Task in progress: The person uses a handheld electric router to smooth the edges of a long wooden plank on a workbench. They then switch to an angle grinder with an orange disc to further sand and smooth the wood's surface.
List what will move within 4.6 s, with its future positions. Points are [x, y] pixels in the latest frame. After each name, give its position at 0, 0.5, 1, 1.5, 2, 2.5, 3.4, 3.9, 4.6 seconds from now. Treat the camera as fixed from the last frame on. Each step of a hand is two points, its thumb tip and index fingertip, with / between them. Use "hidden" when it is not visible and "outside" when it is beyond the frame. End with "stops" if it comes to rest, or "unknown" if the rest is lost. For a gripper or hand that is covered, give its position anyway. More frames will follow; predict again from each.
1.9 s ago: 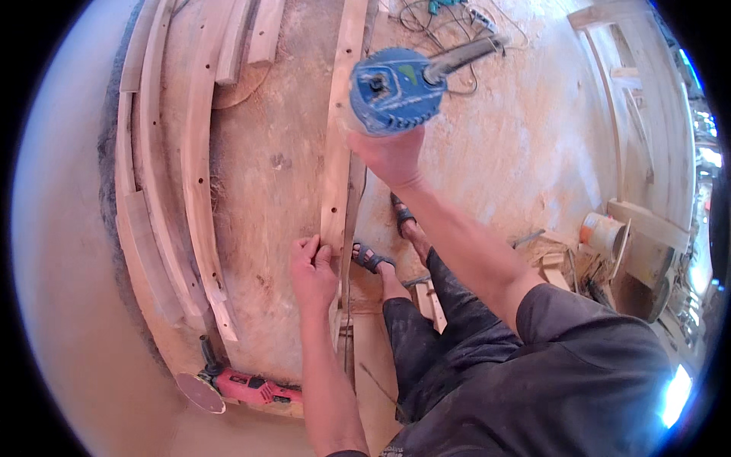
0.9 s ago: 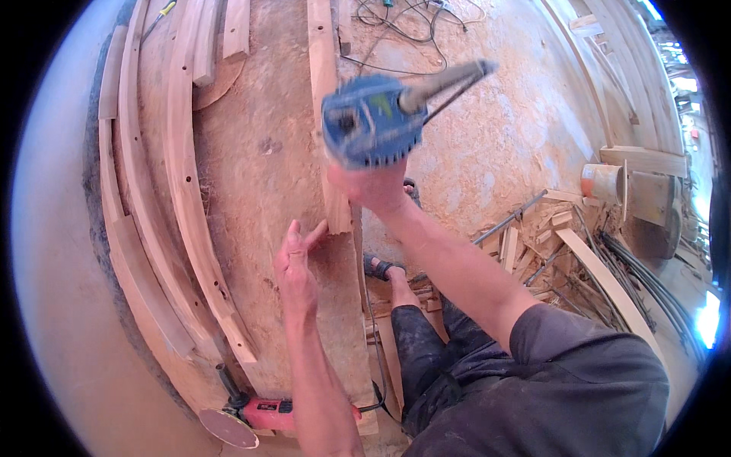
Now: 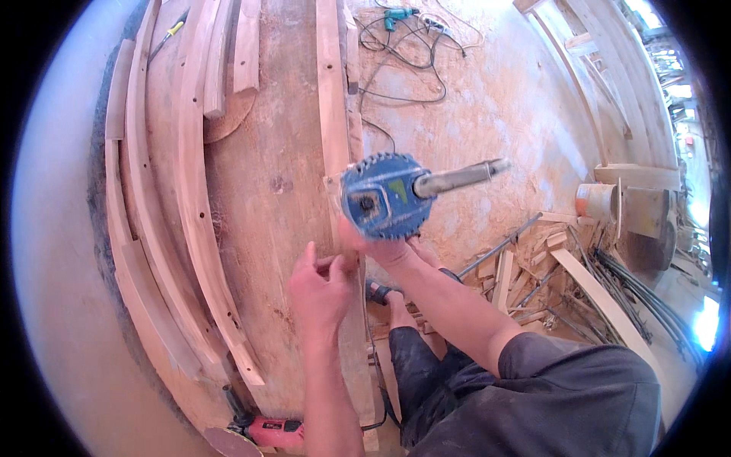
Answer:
blue handheld electric router: [384, 197] [366, 79] outside outside outside [342, 48] outside outside outside
long curved wooden plank with holes: [332, 103] [328, 57] [332, 68] [330, 61] [319, 18] [315, 26] [329, 39] outside [328, 1]
left hand: [345, 258]/[322, 250] [362, 254]/[335, 248] [366, 264]/[338, 259] [369, 268]/[343, 273] [337, 51]/[308, 46] [351, 121]/[327, 110] [350, 151]/[319, 144] [331, 55]/[295, 54] [343, 32]/[314, 33]
right hand: [349, 206]/[353, 204] [323, 109]/[345, 77] [328, 15]/[342, 1] outside outside [325, 53]/[349, 20] outside [309, 2]/outside outside

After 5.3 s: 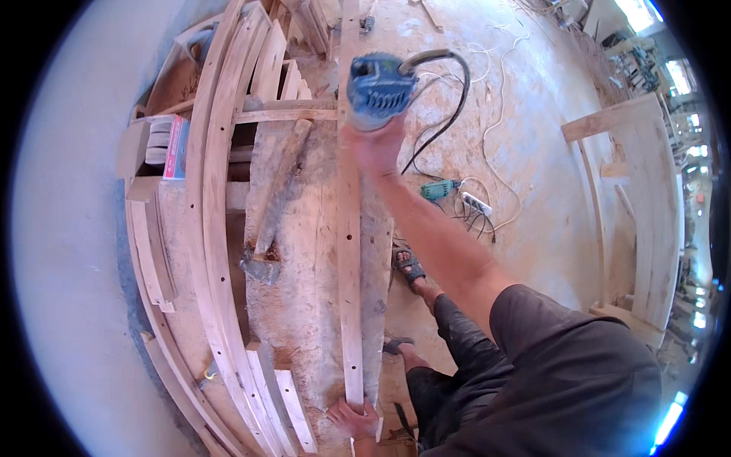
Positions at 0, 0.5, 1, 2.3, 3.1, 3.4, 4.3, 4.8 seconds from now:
blue handheld electric router: [378, 91] [371, 317] [382, 279] [441, 119] [398, 285] [403, 196] [381, 8] [367, 13]
long curved wooden plank with holes: [351, 297] [345, 261] [357, 321] [352, 257] [360, 310] [363, 294] [366, 264] [372, 275]
left hand: [364, 399]/[341, 398] [366, 343]/[346, 342] [372, 368]/[351, 365] [368, 299]/[346, 296] [377, 334]/[359, 340] [376, 334]/[358, 340] [381, 343]/[357, 355] [381, 342]/[357, 353]
right hand: [350, 120]/[379, 97] [344, 329]/[375, 290] [377, 271]/[377, 254] [405, 145]/[422, 124] [371, 284]/[381, 264] [366, 215]/[373, 201] [354, 32]/[377, 13] [346, 47]/[357, 20]

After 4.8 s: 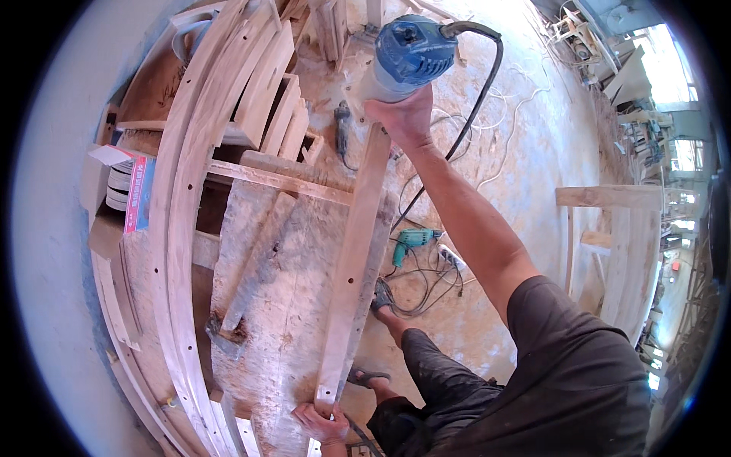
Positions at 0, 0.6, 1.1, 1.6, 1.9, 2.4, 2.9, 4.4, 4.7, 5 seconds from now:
blue handheld electric router: [408, 59] [383, 172] [359, 324] [333, 417] [334, 381] [333, 437] outside outside outside outside
long curved wooden plank with holes: [338, 337] [336, 349] [327, 391] [325, 416] [327, 406] [326, 418] outside outside outside outside
left hand: [338, 402]/[314, 406] [338, 400]/[314, 403] [336, 398]/[304, 407] [319, 454]/outside outside outside outside outside outside outside
right hand: [368, 100]/[392, 64] [343, 212]/[350, 181] [342, 328]/[338, 325] [321, 395]/[317, 401] [317, 382]/[309, 390] [322, 440]/[310, 434] outside outside outside outside

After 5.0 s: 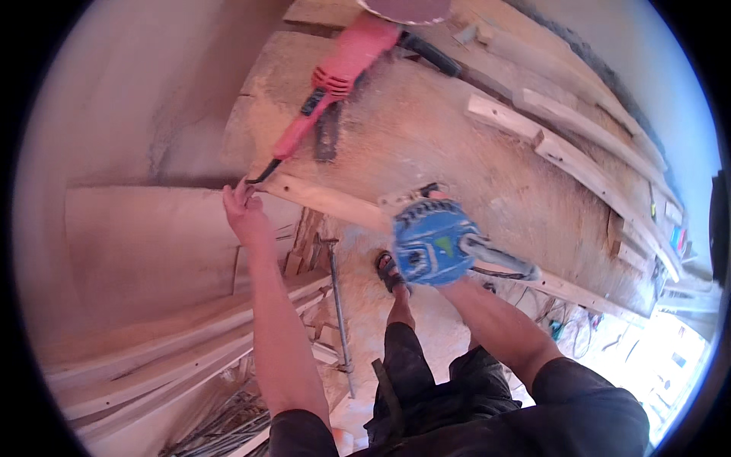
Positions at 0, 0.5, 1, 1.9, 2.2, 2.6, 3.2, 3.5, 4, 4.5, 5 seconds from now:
blue handheld electric router: [431, 238] [459, 267] [577, 324] [576, 291] [558, 255] [535, 200] [504, 140] [623, 190] [679, 286] [591, 400] [511, 451]
long curved wooden plank with holes: [485, 260] [483, 269] [533, 287] [530, 263] [580, 289] [545, 264] [546, 256] [565, 258] [564, 271] [570, 303] [587, 323]
left hand: [255, 195]/[227, 184] [283, 194]/[251, 196] [434, 242]/[414, 227] [442, 176]/[437, 170] [443, 185]/[439, 176] [527, 300]/[524, 294] [546, 286]/[537, 274] [554, 269]/[539, 251] [570, 262]/[560, 235] [582, 253]/[576, 242] [607, 303]/[597, 298]
right hand: [418, 236]/[425, 204] [445, 267]/[475, 228] [587, 286]/[568, 285] [557, 269]/[567, 254] [518, 242]/[530, 225] [482, 212]/[491, 194] [464, 161]/[485, 136] [583, 197]/[597, 178] [677, 276]/[680, 273] [590, 385]/[590, 390] [517, 438]/[510, 446]

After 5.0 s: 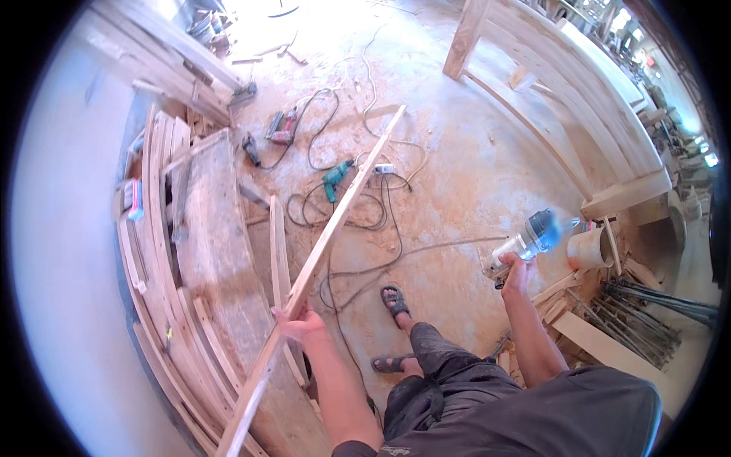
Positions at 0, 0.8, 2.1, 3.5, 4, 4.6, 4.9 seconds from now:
blue handheld electric router: [525, 242] [497, 225] [490, 258] [436, 239] [431, 250] [437, 255] [442, 253]
long curved wooden plank with holes: [306, 280] [232, 356] [289, 359] [212, 375] [214, 373] [206, 356] [200, 363]
left hand: [270, 310]/[278, 301] [166, 427]/[184, 428] [301, 430]/[301, 426] [252, 420]/[231, 413] [256, 416]/[241, 416] [261, 422]/[263, 413] [246, 417]/[235, 408]
right hand: [503, 257]/[518, 242] [481, 235]/[484, 229] [472, 259]/[475, 255] [420, 258]/[419, 245] [413, 268]/[413, 252] [419, 272]/[418, 258] [423, 272]/[422, 259]

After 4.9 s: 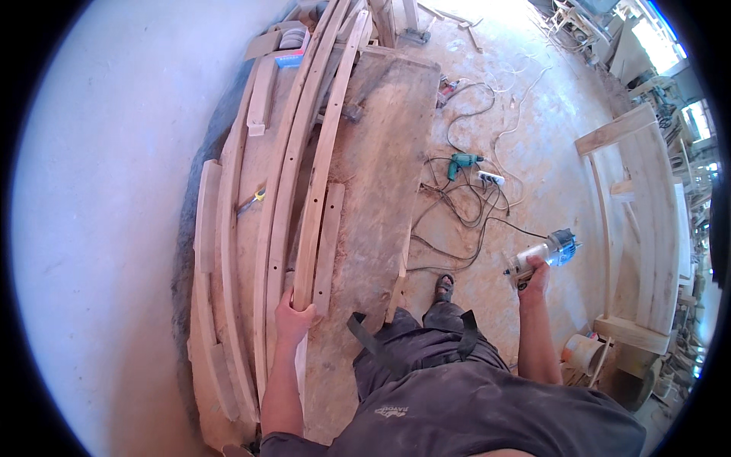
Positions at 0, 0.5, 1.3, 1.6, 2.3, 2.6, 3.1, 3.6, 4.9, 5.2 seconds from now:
blue handheld electric router: [546, 252] [544, 254] [528, 258] [484, 233] [431, 241] [425, 282] [432, 184] [433, 120] [415, 286] [442, 238]
long curved wooden plank with holes: [311, 228] [302, 196] stops
short wooden piece with two holes: [329, 249] [329, 249] [391, 205] [387, 212] [397, 212] [394, 209] [397, 218] [397, 212] [391, 216] [392, 215]
left hand: [311, 303]/[300, 290] [318, 288]/[307, 275] [397, 248]/[386, 235] [380, 256]/[375, 250] [390, 272]/[391, 264] [387, 283]/[388, 272] [389, 286]/[390, 276] [388, 279]/[390, 271] [389, 170]/[383, 180] [390, 176]/[381, 181]
right hand: [530, 258]/[529, 250] [530, 258]/[528, 250] [511, 269]/[513, 263] [463, 253]/[472, 239] [396, 249]/[403, 237] [420, 261]/[411, 263] [394, 204]/[409, 187] [405, 138]/[430, 124] [427, 257]/[412, 250] [424, 246]/[423, 232]

